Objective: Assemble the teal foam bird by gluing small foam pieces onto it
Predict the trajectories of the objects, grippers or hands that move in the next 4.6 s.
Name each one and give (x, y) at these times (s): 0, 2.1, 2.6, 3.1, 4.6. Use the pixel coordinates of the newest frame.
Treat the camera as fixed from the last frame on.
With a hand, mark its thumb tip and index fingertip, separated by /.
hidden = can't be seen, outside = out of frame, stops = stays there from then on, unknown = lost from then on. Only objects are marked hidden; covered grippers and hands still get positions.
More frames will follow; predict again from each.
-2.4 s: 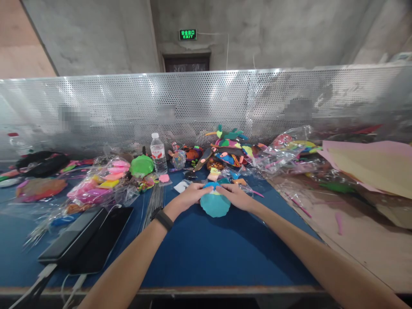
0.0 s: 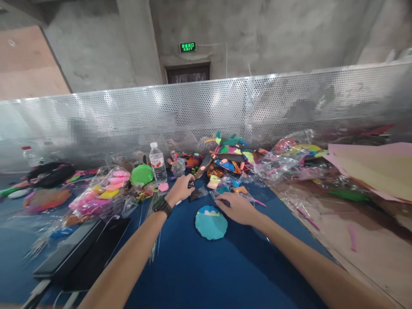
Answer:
right hand: (217, 202)/(216, 204) (219, 192)/(219, 199) (219, 192)/(220, 199) (219, 193)/(219, 199) (217, 197)/(216, 202)

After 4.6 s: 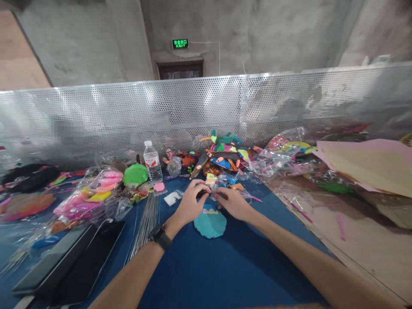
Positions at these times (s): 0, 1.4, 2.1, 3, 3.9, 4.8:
small clear bag of black pieces: (203, 194) (210, 199) (208, 197) (207, 196) (210, 199) (209, 200)
left hand: (207, 194)/(211, 194) (212, 197)/(211, 205) (210, 195)/(213, 197) (207, 193)/(211, 198) (211, 197)/(212, 202) (209, 199)/(204, 205)

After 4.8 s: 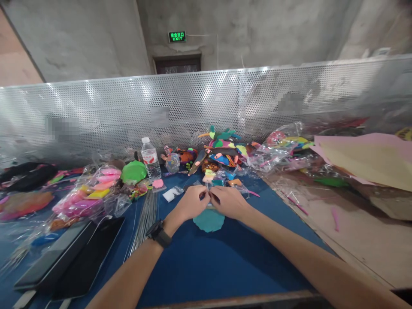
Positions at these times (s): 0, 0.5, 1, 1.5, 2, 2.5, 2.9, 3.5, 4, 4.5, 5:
small clear bag of black pieces: (207, 195) (206, 192) (204, 187) (205, 186) (204, 185) (204, 189) (195, 187) stops
left hand: (207, 194)/(203, 201) (209, 193)/(209, 196) (210, 194)/(208, 180) (205, 190)/(206, 188) (210, 187)/(210, 183) (210, 188)/(211, 190) (187, 175)/(187, 178) (202, 184)/(204, 190) (210, 192)/(211, 196) (210, 188)/(210, 192) (206, 185)/(205, 195)
right hand: (213, 194)/(214, 197) (214, 188)/(214, 186) (214, 185)/(212, 185) (213, 186)/(210, 186) (213, 188)/(210, 186) (213, 190)/(212, 191) (216, 179)/(214, 186) (210, 195)/(210, 198) (211, 194)/(211, 194) (212, 188)/(210, 190) (215, 185)/(216, 194)

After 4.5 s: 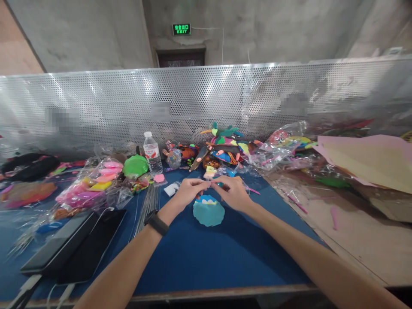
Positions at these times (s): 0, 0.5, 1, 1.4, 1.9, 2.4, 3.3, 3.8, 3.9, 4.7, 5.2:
left hand: (211, 184)/(211, 188) (207, 181)/(206, 191) (206, 183)/(203, 189) (206, 184)/(206, 191) (203, 178)/(201, 192) (204, 176)/(202, 192) (203, 188)/(202, 196) (205, 193)/(204, 196) (204, 191)/(203, 197) (202, 186)/(196, 199) (204, 190)/(199, 201)
right hand: (213, 185)/(211, 186) (216, 181)/(216, 191) (211, 191)/(210, 192) (212, 188)/(208, 187) (210, 194)/(212, 198) (213, 191)/(208, 191) (213, 190)/(218, 200) (211, 194)/(214, 199) (210, 196)/(217, 201) (212, 191)/(219, 201) (212, 196)/(209, 198)

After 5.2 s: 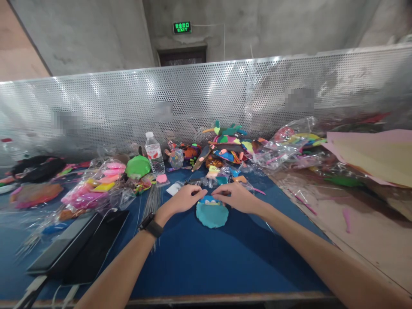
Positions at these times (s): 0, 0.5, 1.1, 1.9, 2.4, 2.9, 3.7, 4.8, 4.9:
left hand: (207, 190)/(202, 202) (207, 194)/(207, 200) (206, 190)/(204, 201) (207, 198)/(209, 200) (207, 199)/(208, 201) (207, 200)/(208, 202) (207, 198)/(207, 201) (206, 195)/(206, 197) (205, 192)/(204, 196)
right hand: (215, 196)/(212, 199) (215, 196)/(214, 200) (214, 199)/(216, 202) (216, 199)/(215, 200) (215, 201)/(212, 204) (215, 201)/(211, 205) (219, 203)/(212, 206) stops

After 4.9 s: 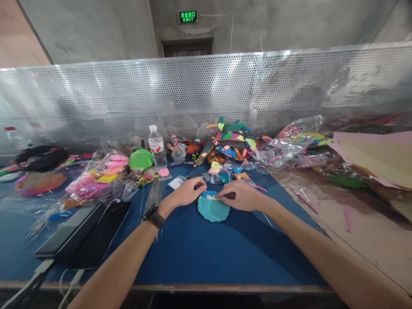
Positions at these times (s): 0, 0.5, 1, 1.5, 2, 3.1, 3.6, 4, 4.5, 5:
left hand: (207, 187)/(206, 191) (208, 189)/(208, 190) (212, 191)/(209, 194) (209, 190)/(209, 195) (208, 189)/(210, 192) (212, 196)/(211, 197) (201, 196)/(212, 198) (199, 195)/(212, 199) (198, 194)/(210, 198) (208, 195)/(208, 197)
right hand: (223, 198)/(216, 201) (225, 196)/(216, 197) (224, 197)/(215, 199) (224, 198)/(216, 201) (225, 195)/(216, 200) (225, 193)/(217, 196) (226, 191)/(219, 194) (226, 191)/(219, 195) (221, 195)/(216, 192) (213, 194)/(214, 197)

